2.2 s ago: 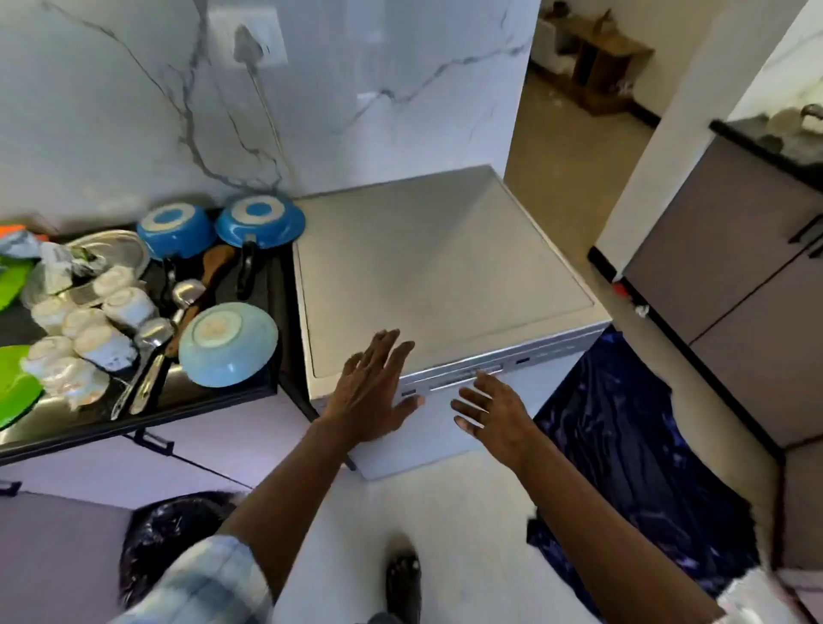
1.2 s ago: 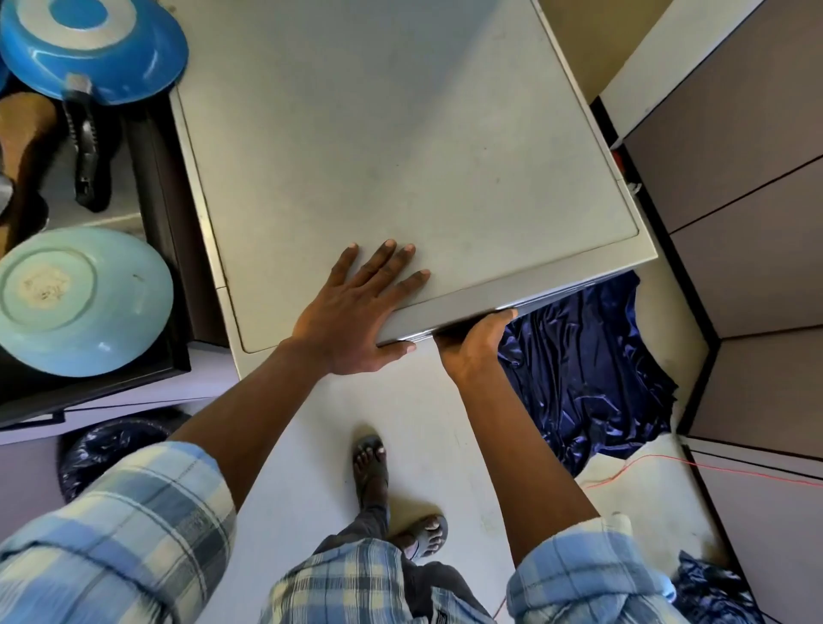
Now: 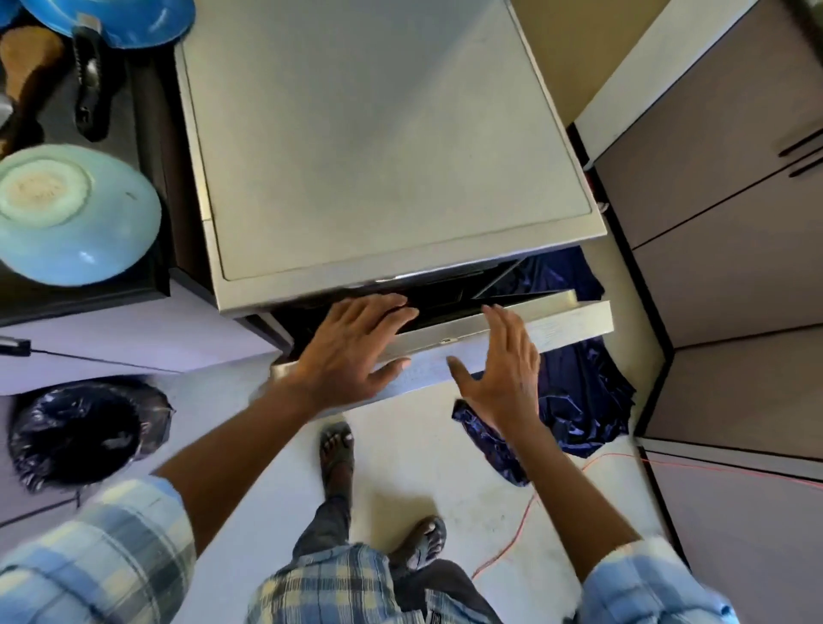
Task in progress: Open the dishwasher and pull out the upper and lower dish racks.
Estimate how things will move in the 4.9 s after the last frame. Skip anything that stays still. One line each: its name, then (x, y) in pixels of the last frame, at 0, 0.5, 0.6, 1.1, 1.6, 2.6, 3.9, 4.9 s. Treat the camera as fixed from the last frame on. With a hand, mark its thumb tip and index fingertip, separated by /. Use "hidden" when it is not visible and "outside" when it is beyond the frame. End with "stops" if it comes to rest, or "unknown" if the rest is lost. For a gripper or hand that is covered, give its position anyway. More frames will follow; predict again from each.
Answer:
dishwasher door: (444, 347) (430, 393) (425, 407) (415, 430) (404, 419) (401, 406) stops
upper wire dish rack: hidden (430, 324) (430, 324) (430, 324) (430, 324) (430, 324) (418, 345) (421, 397)
left hand: (408, 360)/(408, 305) (436, 493)/(400, 433) (436, 517)/(404, 461) (421, 560)/(406, 526) (409, 547)/(400, 507) (401, 305)/(377, 254) (399, 455)/(393, 446) outside/(314, 619)
right hand: (451, 357)/(490, 310) (464, 474)/(464, 408) (470, 497)/(469, 440) (454, 544)/(456, 502) (444, 532)/(438, 491) (429, 329)/(435, 292) (463, 431)/(465, 432) (494, 520)/(489, 515)

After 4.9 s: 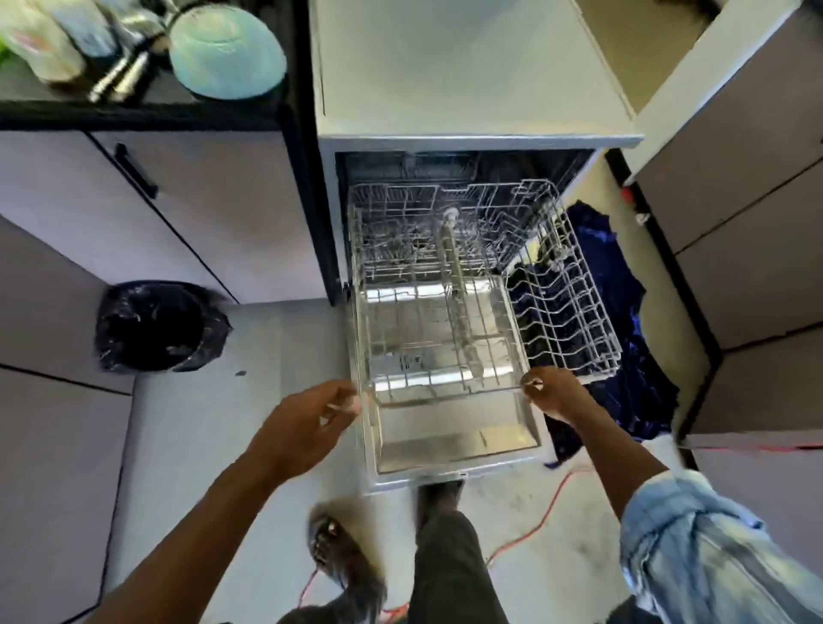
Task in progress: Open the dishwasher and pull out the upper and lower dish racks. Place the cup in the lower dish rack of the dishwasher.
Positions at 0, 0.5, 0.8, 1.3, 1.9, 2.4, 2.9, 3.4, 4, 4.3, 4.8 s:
white cup with orange pattern: (45, 49) (45, 49) (45, 49) (45, 49) (45, 49) (45, 49) (48, 51) (18, 26) (172, 148) (308, 261) (394, 323)
small white cup: (84, 26) (84, 26) (84, 26) (84, 26) (84, 26) (84, 26) (82, 23) outside (321, 278) (391, 367) (391, 382)
left hand: (356, 407)/(359, 392) (423, 422)/(420, 391) (416, 425)/(419, 398) (398, 380)/(392, 355) (70, 224)/(82, 219) (25, 78)/outside (63, 55)/(15, 33) (23, 16)/(3, 15) (156, 160)/(181, 118) (303, 275)/(321, 242) (389, 335)/(406, 304)
right hand: (528, 388)/(523, 390) (522, 391)/(521, 392) (521, 381)/(526, 381) (484, 337)/(482, 336) (261, 200)/(251, 196) (122, 61)/(126, 54) (45, 2)/outside outside (269, 249)/(325, 255) (359, 353)/(400, 336) (387, 390)/(402, 359)

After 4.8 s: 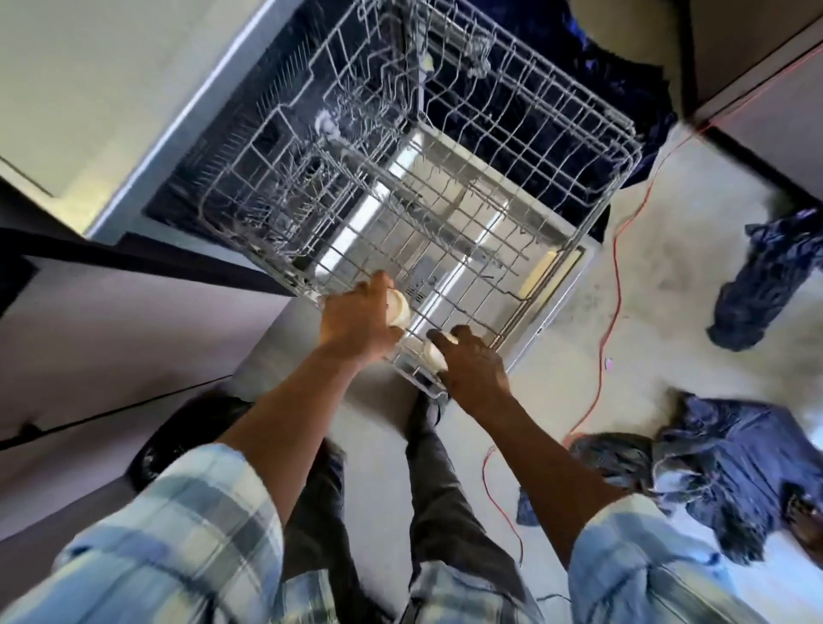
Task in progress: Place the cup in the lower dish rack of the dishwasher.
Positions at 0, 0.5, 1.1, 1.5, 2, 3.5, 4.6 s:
white cup with orange pattern: (392, 309) (419, 327) hidden hidden hidden hidden hidden
small white cup: outside outside outside outside outside outside (292, 286)
small white cup: outside outside outside outside outside outside (365, 298)
left hand: (400, 328)/(385, 282) (402, 354)/(415, 300) (61, 381)/(3, 337) outside outside outside (311, 314)/(282, 258)
right hand: (446, 371)/(431, 331) (448, 375)/(437, 329) (241, 372)/(239, 331) outside outside outside (347, 316)/(367, 275)

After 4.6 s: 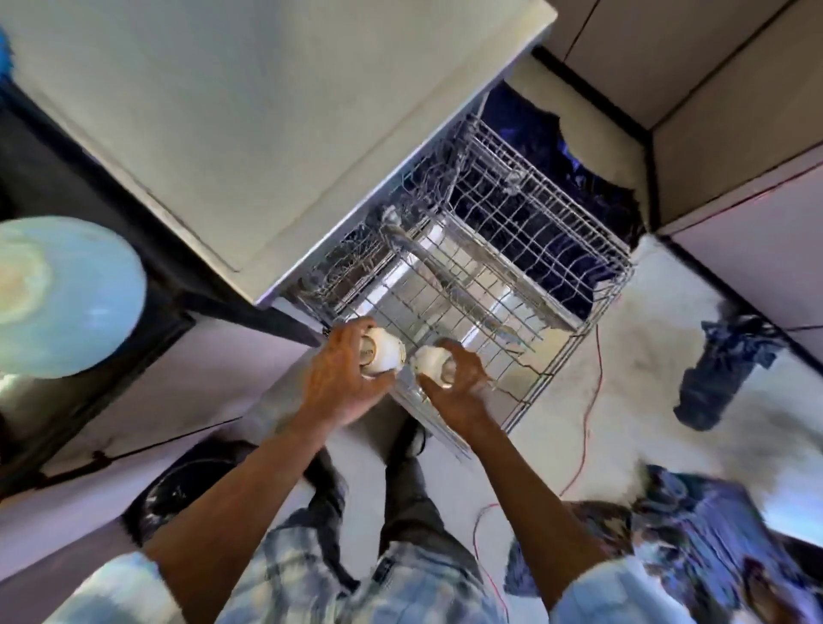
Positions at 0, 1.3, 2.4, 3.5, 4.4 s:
small white cup: (381, 351) (397, 331) hidden hidden hidden
small white cup: outside outside outside outside (344, 304)
small white cup: hidden hidden outside outside (372, 320)
left hand: (396, 375)/(377, 328) (367, 313)/(368, 274) outside outside (356, 313)/(321, 294)
right hand: (417, 378)/(433, 346) (415, 327)/(412, 297) outside outside (364, 328)/(362, 291)

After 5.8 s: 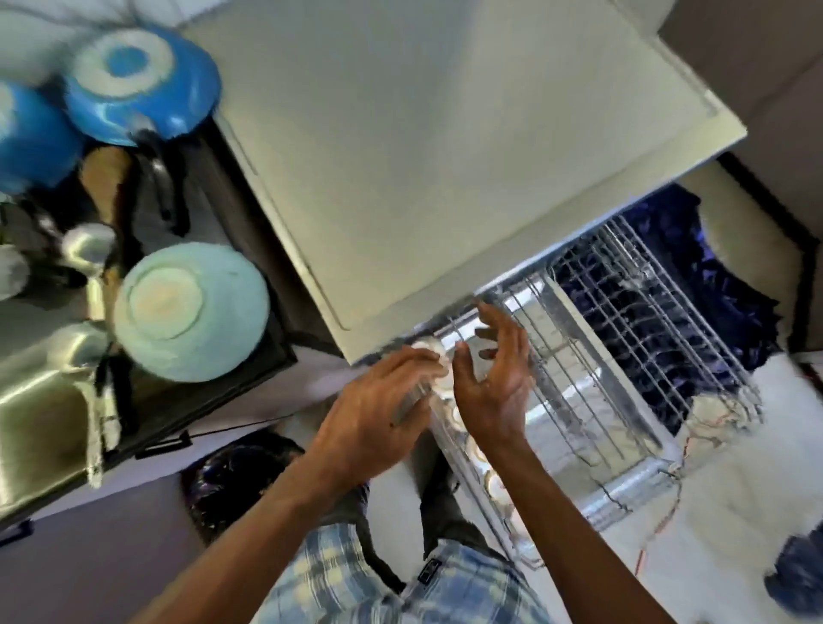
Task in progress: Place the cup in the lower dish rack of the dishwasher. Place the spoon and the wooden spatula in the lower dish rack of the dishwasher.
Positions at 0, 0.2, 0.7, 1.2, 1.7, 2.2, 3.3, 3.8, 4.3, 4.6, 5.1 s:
small white cup: (8, 272) (8, 272) (8, 272) outside outside (404, 430) (566, 475) (563, 472) hidden hidden hidden
left hand: (430, 397)/(443, 368) (259, 372)/(262, 350) (29, 402)/(9, 380) (44, 382)/(26, 349) (39, 384)/(27, 353) (220, 402)/(218, 358) (412, 334)/(436, 262) (411, 335)/(437, 261) (385, 326)/(378, 262) (148, 333)/(120, 297) (61, 374)/(38, 368)
right hand: (465, 340)/(484, 307) (341, 346)/(341, 307) outside outside outside (346, 469)/(409, 407) (552, 494)/(577, 464) (542, 486)/(585, 449) (502, 422)/(531, 382) (307, 360)/(306, 321) (49, 374)/(94, 363)

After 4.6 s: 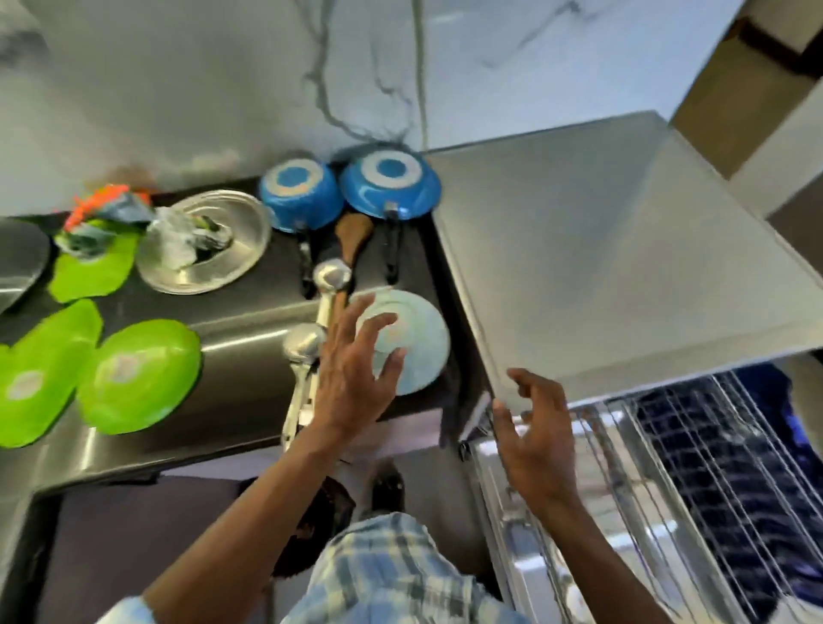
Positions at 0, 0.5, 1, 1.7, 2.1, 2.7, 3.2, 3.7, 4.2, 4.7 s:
long steel ladle: (323, 310) (323, 310) (317, 331) (334, 290) (618, 448) (637, 506) (607, 468) (594, 459) (610, 465) (610, 465)
short steel ladle: hidden (305, 370) (293, 358) (274, 318) (499, 433) (564, 509) (546, 487) (545, 489) (637, 550) (623, 527)
left hand: (400, 348)/(392, 318) (299, 358)/(281, 348) (289, 367)/(276, 372) (259, 342)/(276, 351) (498, 462)/(511, 480) (570, 526)/(566, 543) (553, 501)/(562, 505) (552, 502)/(555, 509) (650, 581)/(648, 569) (611, 552)/(601, 518)
right hand: (501, 404)/(509, 375) (307, 355)/(328, 357) (309, 378)/(315, 372) (352, 337)/(350, 349) (671, 542)/(655, 571) (660, 554)/(655, 545) (629, 497)/(621, 492) (612, 501)/(609, 492) (642, 559)/(638, 558) (632, 535)/(628, 525)

